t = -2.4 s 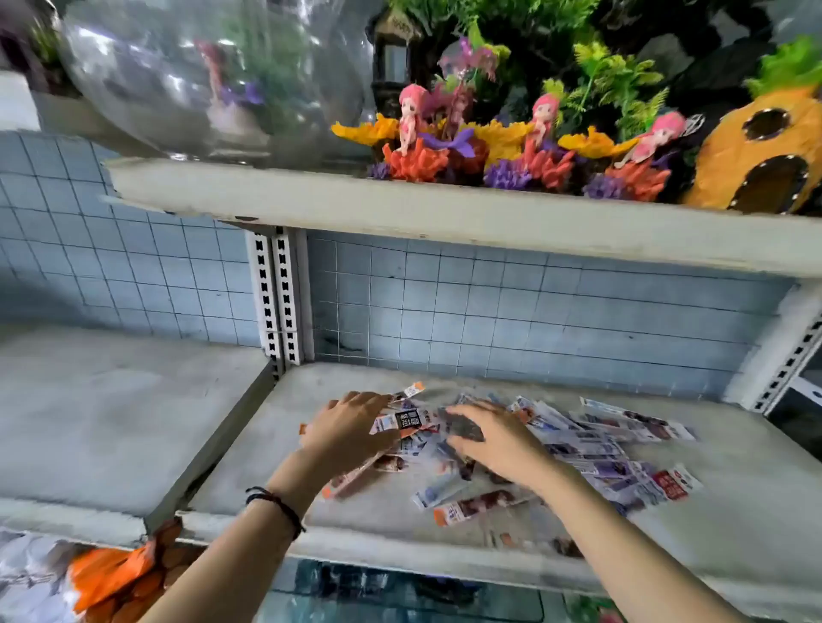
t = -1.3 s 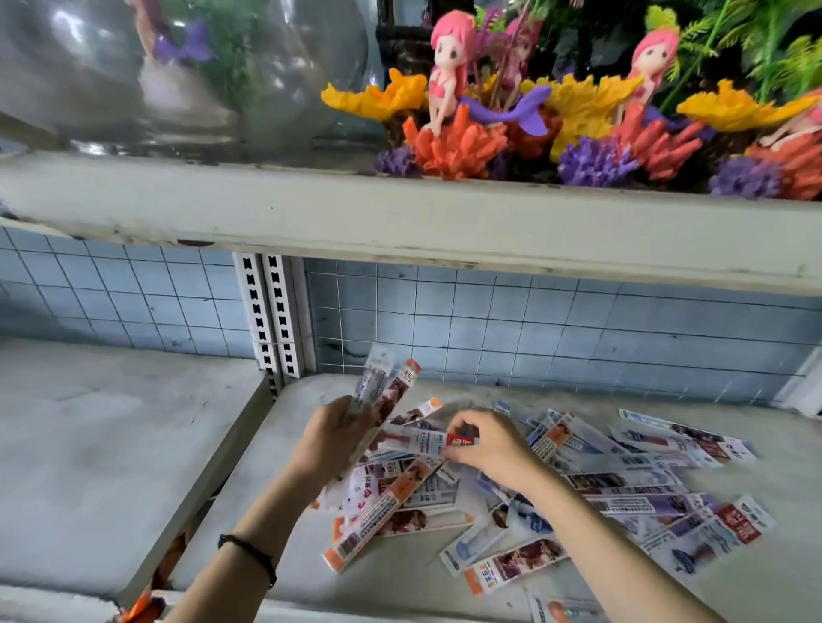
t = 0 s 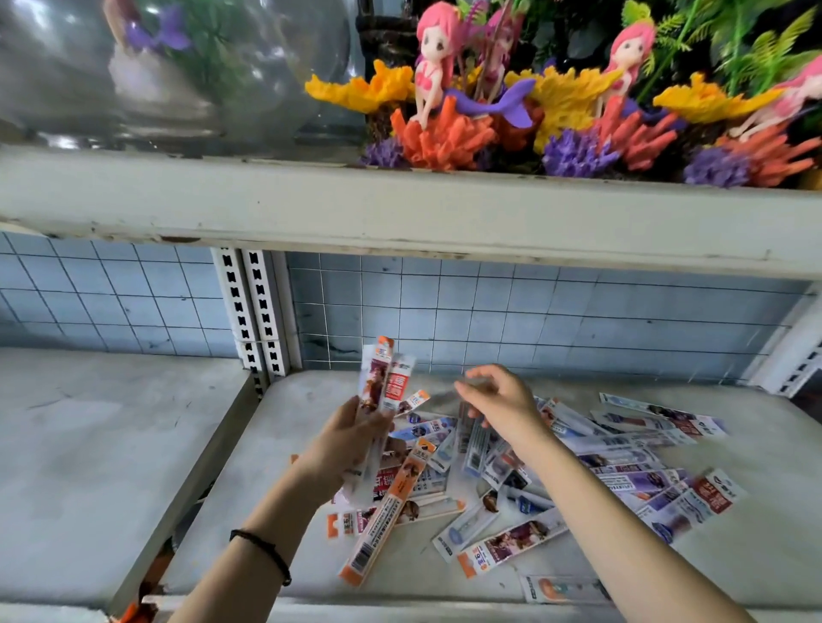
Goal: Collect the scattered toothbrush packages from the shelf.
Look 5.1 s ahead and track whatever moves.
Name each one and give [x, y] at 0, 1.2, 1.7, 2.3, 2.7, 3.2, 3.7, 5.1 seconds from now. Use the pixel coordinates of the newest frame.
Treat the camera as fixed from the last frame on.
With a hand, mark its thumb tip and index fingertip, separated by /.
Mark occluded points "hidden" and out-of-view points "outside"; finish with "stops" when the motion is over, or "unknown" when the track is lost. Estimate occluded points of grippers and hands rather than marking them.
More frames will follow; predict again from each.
bundle of toothbrush packages: [374, 417] [390, 423] [419, 418] [409, 416] [425, 422] [446, 416] [431, 412] [341, 444]
blue and white toothbrush packages: [470, 437] [474, 428] [426, 402] [412, 406] [431, 413] [439, 408] hidden hidden
purple and orange toothbrush packages: hidden hidden hidden [506, 452] [493, 440] [468, 411] [441, 405] hidden
left hand: [393, 416]/[391, 409] [409, 419]/[406, 419] [427, 402]/[434, 403] [423, 401]/[424, 401] [444, 412]/[445, 414] [452, 417]/[452, 420] [459, 429]/[450, 420] [371, 413]/[376, 428]
right hand: [456, 387]/[463, 377] [472, 428]/[480, 438] [432, 410]/[426, 389] [483, 414]/[513, 422] [476, 436]/[488, 436] [466, 402]/[470, 396] [443, 386]/[454, 369] [410, 466]/[415, 421]

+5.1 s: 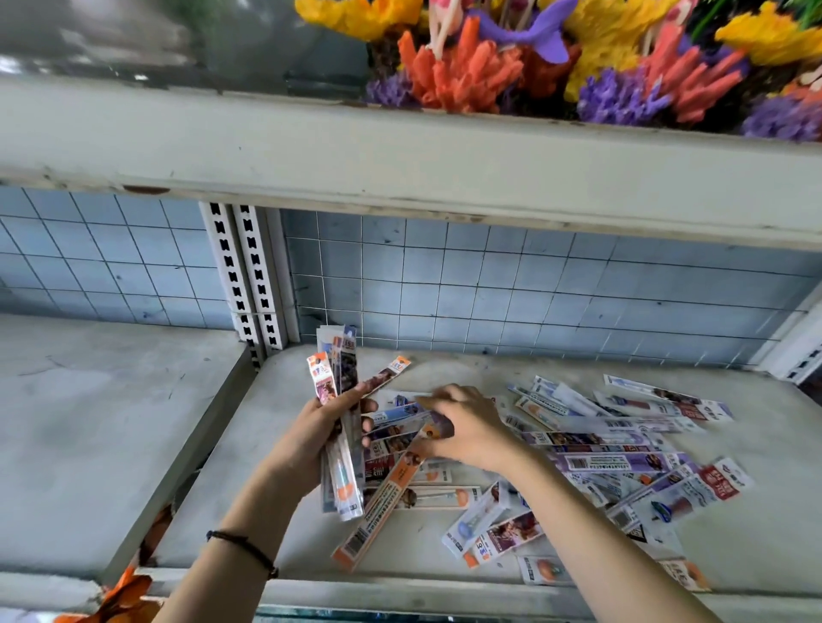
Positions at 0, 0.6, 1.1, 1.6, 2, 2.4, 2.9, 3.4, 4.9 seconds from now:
bundle of toothbrush packages: [339, 421] [338, 408] [359, 406] [380, 407] [392, 406] [379, 430] [389, 426] [401, 428] [653, 416]
orange barcode toothbrush package: [388, 495] [420, 437] [415, 401] [423, 386] [396, 394] [448, 433] [407, 420] [413, 444] [674, 413]
left hand: [371, 390]/[375, 405] [374, 381]/[376, 380] [377, 368]/[390, 368] [397, 381]/[400, 386] [407, 373]/[411, 369] [408, 391]/[421, 410] [434, 436]/[439, 410] [439, 470]/[441, 435] [688, 412]/[666, 405]
right hand: [409, 444]/[415, 399] [443, 398]/[440, 387] [452, 389]/[449, 372] [453, 397]/[444, 378] [439, 395]/[437, 390] [467, 384]/[460, 364] [408, 365]/[436, 313] [377, 387]/[393, 336] [694, 406]/[687, 382]

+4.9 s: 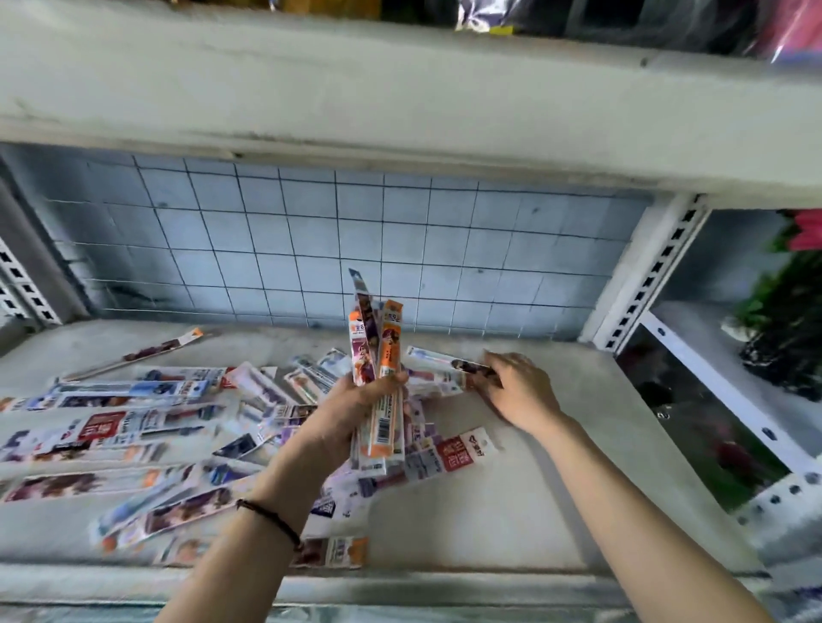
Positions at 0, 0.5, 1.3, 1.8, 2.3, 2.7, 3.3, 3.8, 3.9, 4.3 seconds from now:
bundle of toothbrush packages: [376, 385] [382, 386] [441, 388] [440, 417] [405, 414] [407, 404] [341, 396] [362, 395] [368, 394] [375, 389]
orange barcode toothbrush package: [385, 382] [409, 394] [450, 415] hidden hidden hidden hidden hidden hidden hidden
white and red toothbrush package: [452, 369] [459, 372] [488, 376] [463, 409] [416, 405] hidden hidden hidden hidden hidden
purple cartoon toothbrush package: hidden hidden [445, 330] [456, 349] [529, 307] [442, 389] hidden hidden hidden hidden
wide white and red toothbrush package: [426, 462] [426, 462] [426, 462] [426, 462] [426, 462] [426, 462] [426, 462] [456, 444] [453, 444] [471, 437]
left hand: [407, 379]/[401, 373] [420, 377]/[412, 370] [476, 385]/[481, 380] [488, 437]/[490, 427] [442, 421]/[447, 411] [444, 388]/[464, 398] [376, 385]/[373, 375] [404, 393]/[395, 376] [410, 392]/[401, 375] [415, 401]/[412, 379]
right hand: [475, 376]/[483, 353] [496, 388]/[501, 382] [478, 324]/[473, 320] [469, 306]/[463, 297] [549, 256]/[552, 255] [448, 324]/[454, 337] [451, 436]/[446, 407] [500, 430]/[507, 424] [501, 439]/[502, 415] [494, 451]/[491, 429]

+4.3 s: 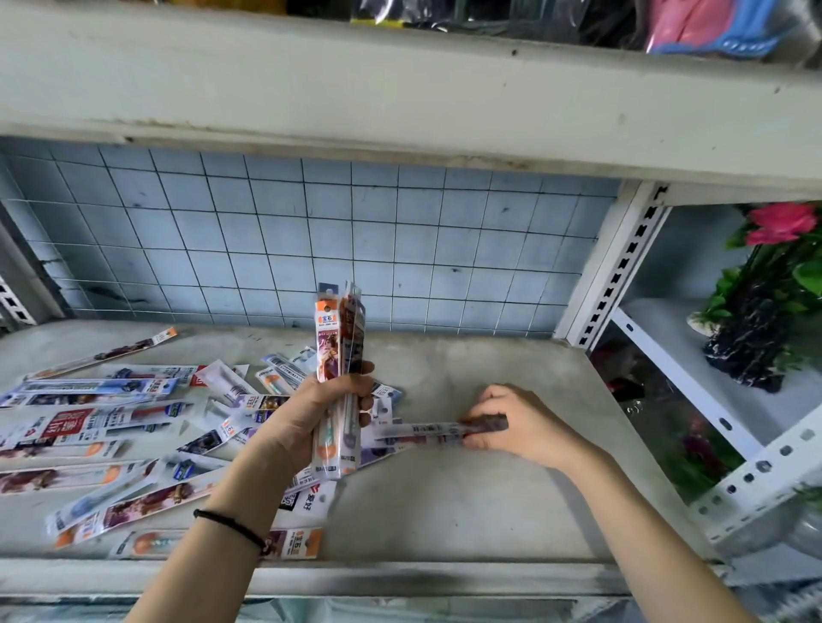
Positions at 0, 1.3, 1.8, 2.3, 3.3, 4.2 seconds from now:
bundle of toothbrush packages: [337, 383] [380, 397] [420, 388] [309, 366] [262, 371] [349, 379]
wide white and red toothbrush package: [437, 432] [385, 395] [328, 378] [266, 359] [194, 359] [303, 370]
purple barcode toothbrush packages: hidden hidden hidden [338, 458] [330, 441] [397, 365]
left hand: [375, 394]/[376, 373] [403, 433]/[420, 410] [447, 430]/[452, 407] [353, 384]/[353, 370] [300, 380]/[294, 374] [375, 394]/[396, 382]
right hand: [460, 445]/[459, 424] [429, 341]/[437, 297] [403, 337]/[424, 271] [388, 322]/[389, 312] [386, 445]/[405, 423] [423, 319]/[432, 284]

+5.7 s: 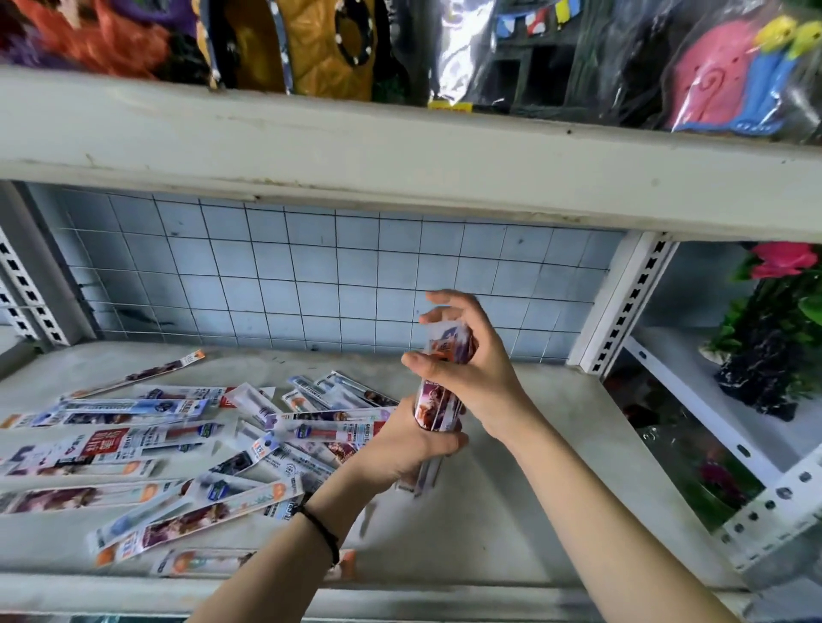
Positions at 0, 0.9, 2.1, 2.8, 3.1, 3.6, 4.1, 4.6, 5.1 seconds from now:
bundle of toothbrush packages: [434, 405] outside [39, 342] outside outside outside outside outside outside
purple barcode toothbrush packages: [439, 405] outside hidden outside outside hidden hidden hidden hidden
blue toothbrush package: [135, 406] [120, 405] [69, 372] [124, 315] [44, 337] outside outside outside outside
white and red toothbrush package: [205, 394] hidden [144, 387] [142, 347] [115, 368] outside outside outside hidden
orange cartoon toothbrush package: [139, 375] [139, 375] hidden hidden hidden hidden [121, 376] [173, 387] [21, 364]
left hand: [465, 441]/[459, 422] [2, 421]/[71, 403] [61, 362]/[71, 353] outside/[40, 373] outside/[19, 331] outside/[14, 380] outside outside outside/[16, 358]
right hand: [405, 361]/[426, 309] [137, 418]/[161, 388] [119, 369]/[122, 336] [151, 328]/[188, 314] [108, 323]/[114, 287] outside [87, 385]/[105, 395] [143, 394]/[161, 395] [1, 377]/[19, 364]

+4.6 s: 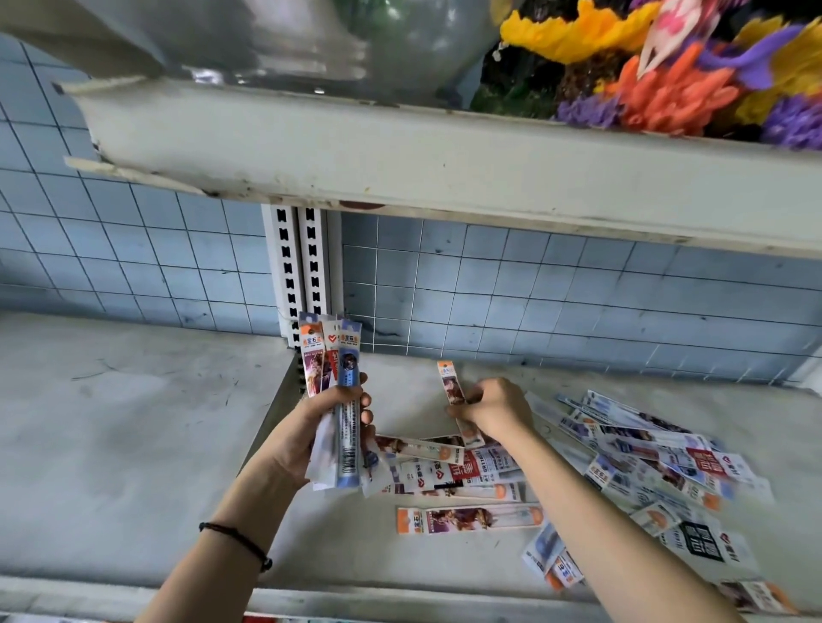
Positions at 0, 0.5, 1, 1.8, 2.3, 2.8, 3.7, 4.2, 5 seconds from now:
bundle of toothbrush packages: [333, 401] [353, 396] [310, 397] [349, 393] [387, 410] [340, 399] [366, 365] [398, 374] [289, 411]
blue toothbrush package: [348, 405] [372, 401] hidden hidden hidden hidden hidden hidden hidden
orange cartoon toothbrush package: [460, 403] [389, 386] [329, 394] [371, 396] [405, 416] hidden hidden hidden hidden
orange cartoon toothbrush package: [414, 450] [414, 448] [414, 447] [442, 316] [421, 334] [459, 347] [355, 358] [398, 369] hidden
blue cartoon toothbrush package: hidden hidden hidden [467, 388] [413, 393] hidden hidden hidden hidden
left hand: [367, 406]/[373, 385] [380, 380]/[387, 380] [330, 380]/[329, 376] [388, 390]/[382, 372] [420, 409]/[415, 396] [376, 382]/[373, 376] [403, 375]/[392, 362] [424, 416]/[421, 368] [316, 429]/[314, 387]
right hand: [443, 411]/[461, 412] [389, 400]/[398, 386] [423, 453]/[431, 422] [457, 364]/[463, 359] [431, 375]/[434, 371] [494, 342]/[494, 345] [415, 358]/[419, 356] [373, 331]/[403, 281] [291, 339]/[305, 321]

